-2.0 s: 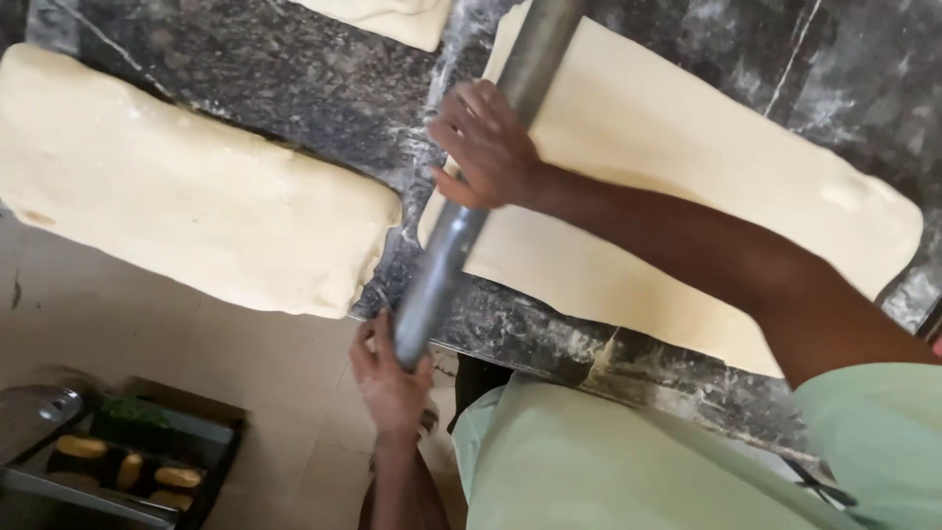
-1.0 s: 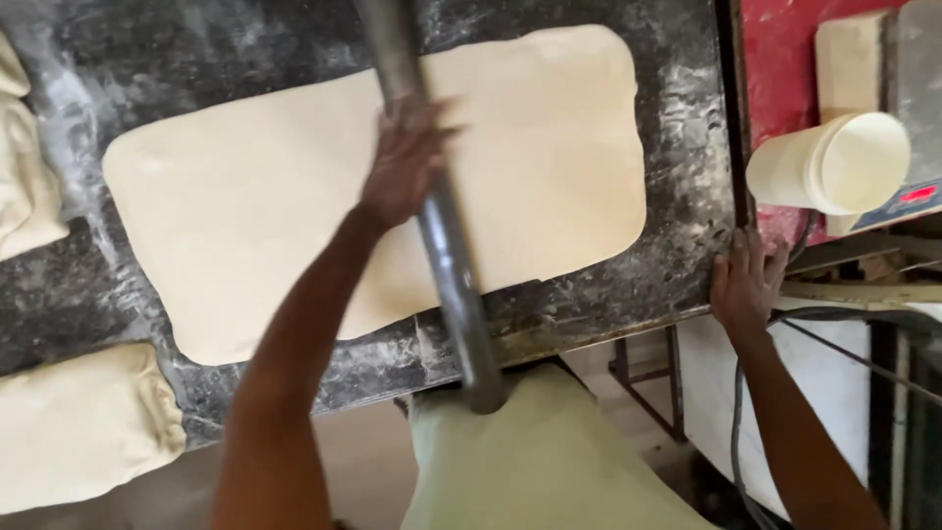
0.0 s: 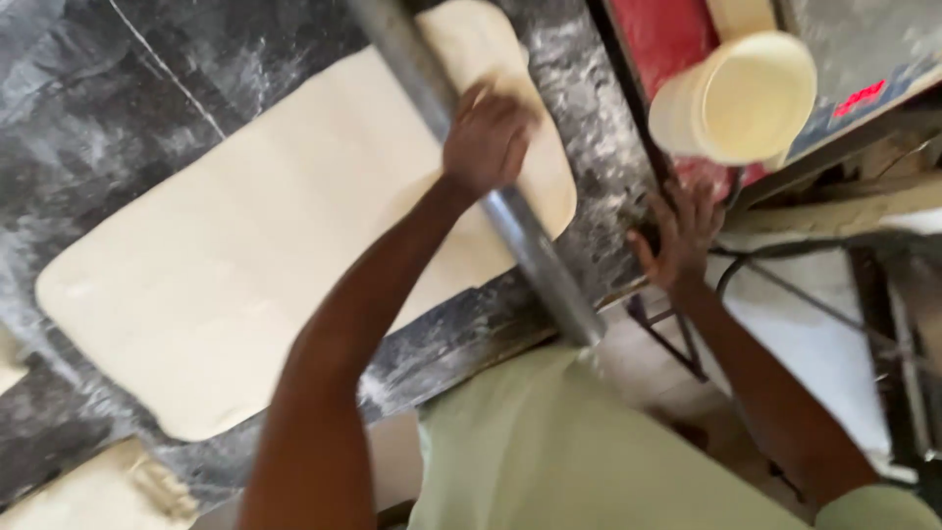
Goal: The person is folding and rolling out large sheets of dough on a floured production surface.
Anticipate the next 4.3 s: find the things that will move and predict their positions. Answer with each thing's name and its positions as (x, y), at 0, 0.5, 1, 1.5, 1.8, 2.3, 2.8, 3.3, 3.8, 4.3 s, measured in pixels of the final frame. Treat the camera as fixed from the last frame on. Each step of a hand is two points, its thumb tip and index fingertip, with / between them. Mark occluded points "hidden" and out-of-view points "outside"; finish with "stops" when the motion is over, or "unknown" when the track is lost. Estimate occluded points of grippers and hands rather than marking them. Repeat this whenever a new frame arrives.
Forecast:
long metal rolling pin: (468, 155) (531, 125) (416, 201) (241, 255) (210, 280) (142, 312) (259, 266) (407, 195) (464, 167) (556, 150)
left hand: (514, 142)/(520, 128) (602, 82)/(611, 39) (298, 310)/(281, 289) (174, 438)/(165, 438) (170, 434)/(164, 433) (157, 442)/(153, 435) (223, 284)/(223, 253) (462, 166)/(470, 164) (516, 158)/(519, 152) (628, 102)/(656, 61)
right hand: (630, 228)/(654, 188) (658, 227)/(674, 192) (427, 186)/(402, 151) (226, 287)/(206, 266) (185, 306)/(176, 289) (85, 368)/(74, 341) (379, 272)/(360, 261) (627, 234)/(636, 203) (613, 246)/(628, 205) (656, 262)/(658, 225)

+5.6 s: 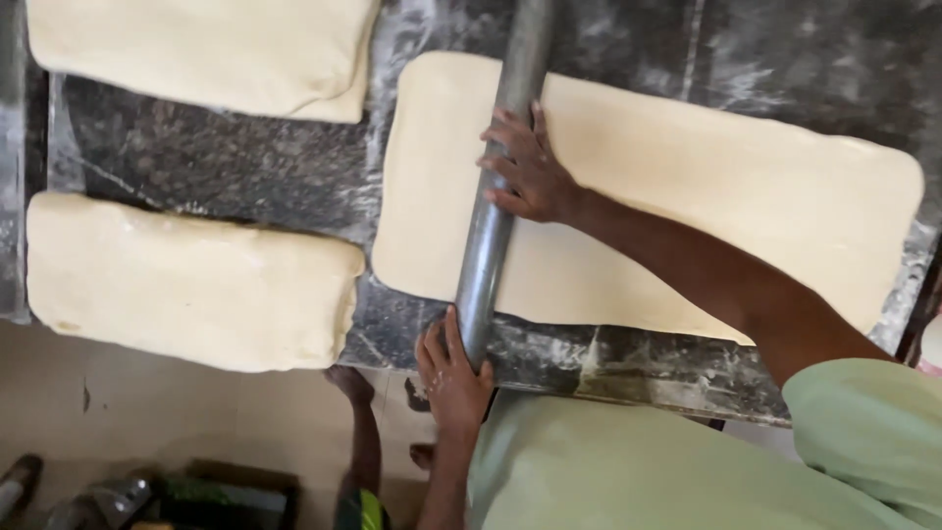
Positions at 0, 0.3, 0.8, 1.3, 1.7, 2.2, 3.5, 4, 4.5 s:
long metal rolling pin: (503, 165) (433, 148) (567, 218) (643, 218) (639, 228) (669, 249) (859, 271) (782, 280) (774, 283)
left hand: (486, 363)/(450, 311) (437, 349)/(394, 299) (574, 243)/(572, 218) (699, 259)/(700, 229) (681, 243)/(677, 218) (696, 209)/(701, 163) (919, 286)/(926, 272) (759, 295)/(771, 261) (778, 277)/(791, 253)
right hand: (488, 196)/(480, 167) (367, 167)/(368, 120) (688, 232)/(714, 202) (834, 292)/(846, 286) (860, 352)/(868, 343) (630, 427)/(640, 416) (902, 418)/(933, 403) (742, 412)/(779, 368) (792, 467)/(807, 457)

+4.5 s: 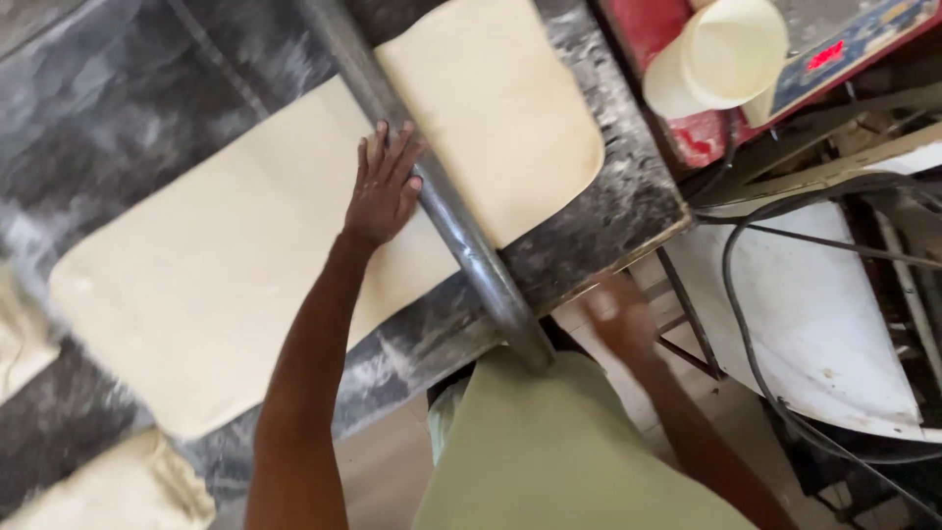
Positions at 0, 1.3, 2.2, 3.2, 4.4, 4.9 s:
long metal rolling pin: (427, 177) (437, 138) (351, 206) (304, 99) (377, 175) (341, 94)
left hand: (418, 172)/(421, 142) (315, 310)/(281, 300) (145, 306)/(111, 285) (72, 199)/(40, 177) (160, 230)/(134, 222) (127, 179)/(119, 173)
right hand: (580, 298)/(589, 280) (427, 163)/(447, 97) (424, 173)/(428, 137) unknown

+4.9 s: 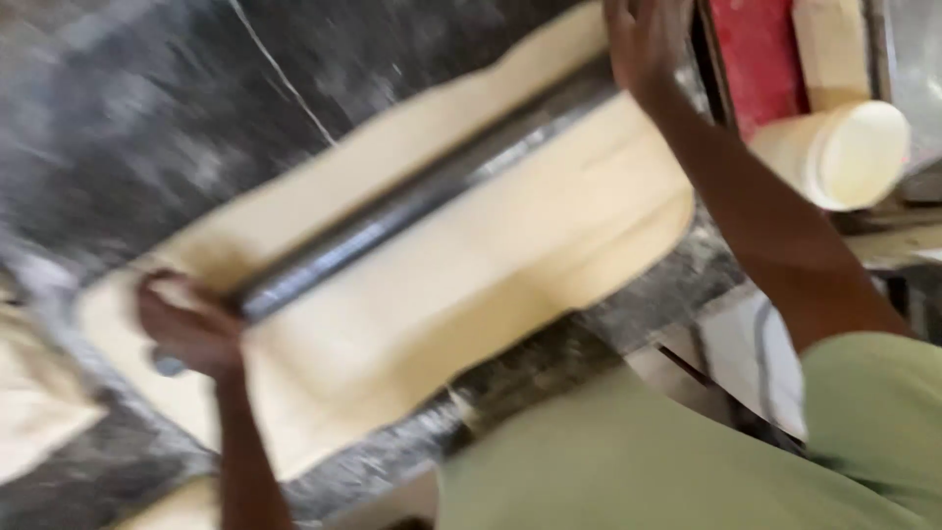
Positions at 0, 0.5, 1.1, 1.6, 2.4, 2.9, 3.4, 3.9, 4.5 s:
long metal rolling pin: (419, 203) (396, 186) (511, 351) (523, 301) (518, 322) (491, 371) (374, 279) (347, 213) (375, 314)
left hand: (188, 294)/(174, 279) (204, 240)/(145, 227) (316, 393)/(291, 372) (299, 347)/(281, 328) (317, 365)/(295, 355) (299, 460)/(263, 438) (124, 320)/(117, 311) (62, 216)/(57, 210) (163, 365)/(97, 335)
right hand: outside outside (635, 186)/(647, 133) (646, 173)/(657, 154) (621, 253)/(640, 208) (643, 242)/(644, 221) (575, 134)/(594, 106) (551, 62)/(568, 32) (528, 179)/(533, 162)

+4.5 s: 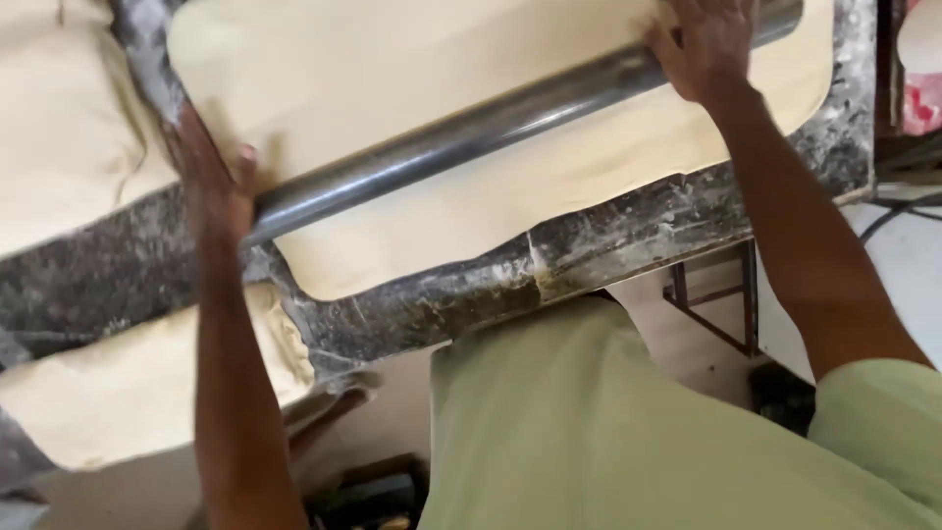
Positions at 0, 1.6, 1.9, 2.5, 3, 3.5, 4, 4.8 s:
long metal rolling pin: (508, 121) (553, 6) (596, 120) (639, 295) (715, 307) (715, 307) (715, 307) (632, 287)
large flat dough sheet: (508, 96) (508, 96) (508, 96) (508, 96) (536, 159) (592, 172) (593, 164) (485, 123)
left hand: (265, 165)/(204, 123) (333, 7)/(312, 27) (420, 185)/(383, 174) (464, 352)/(461, 306) outside outside outside (459, 373)/(454, 345)
right hand: (664, 43)/(673, 24) outside (762, 71)/(797, 27) (793, 259)/(795, 212) (821, 156)/(819, 141) (843, 204)/(823, 198) (843, 214)/(846, 217) (714, 250)/(661, 214)

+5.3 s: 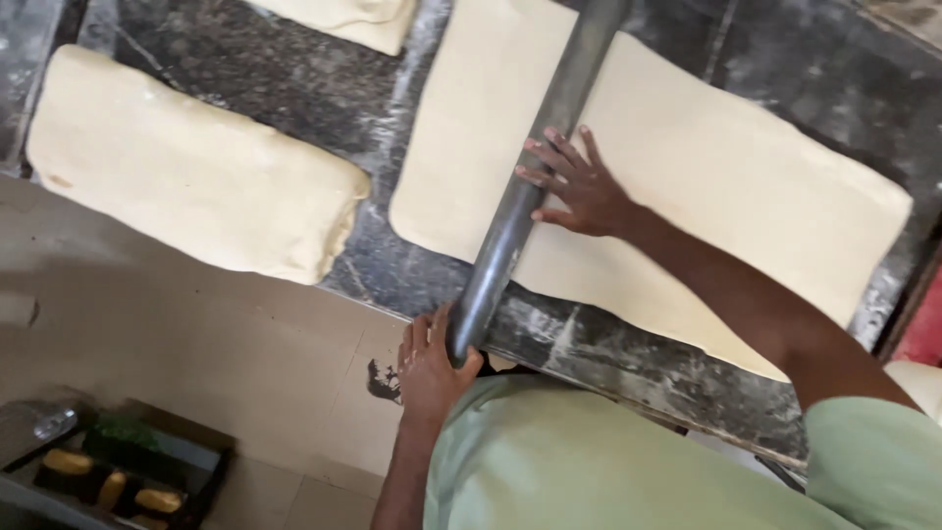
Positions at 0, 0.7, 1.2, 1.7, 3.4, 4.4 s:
long metal rolling pin: (540, 165) (477, 147) (673, 249) (823, 312) (722, 168) (748, 183)
left hand: (470, 349)/(445, 303) (398, 329)/(381, 313) (652, 273)/(671, 236) (806, 292)/(805, 293) (609, 41)/(597, 29) (568, 68)/(557, 68)
right hand: (536, 210)/(525, 167) (446, 174)/(453, 130) (784, 393)/(800, 388) (796, 428)/(825, 424) unknown

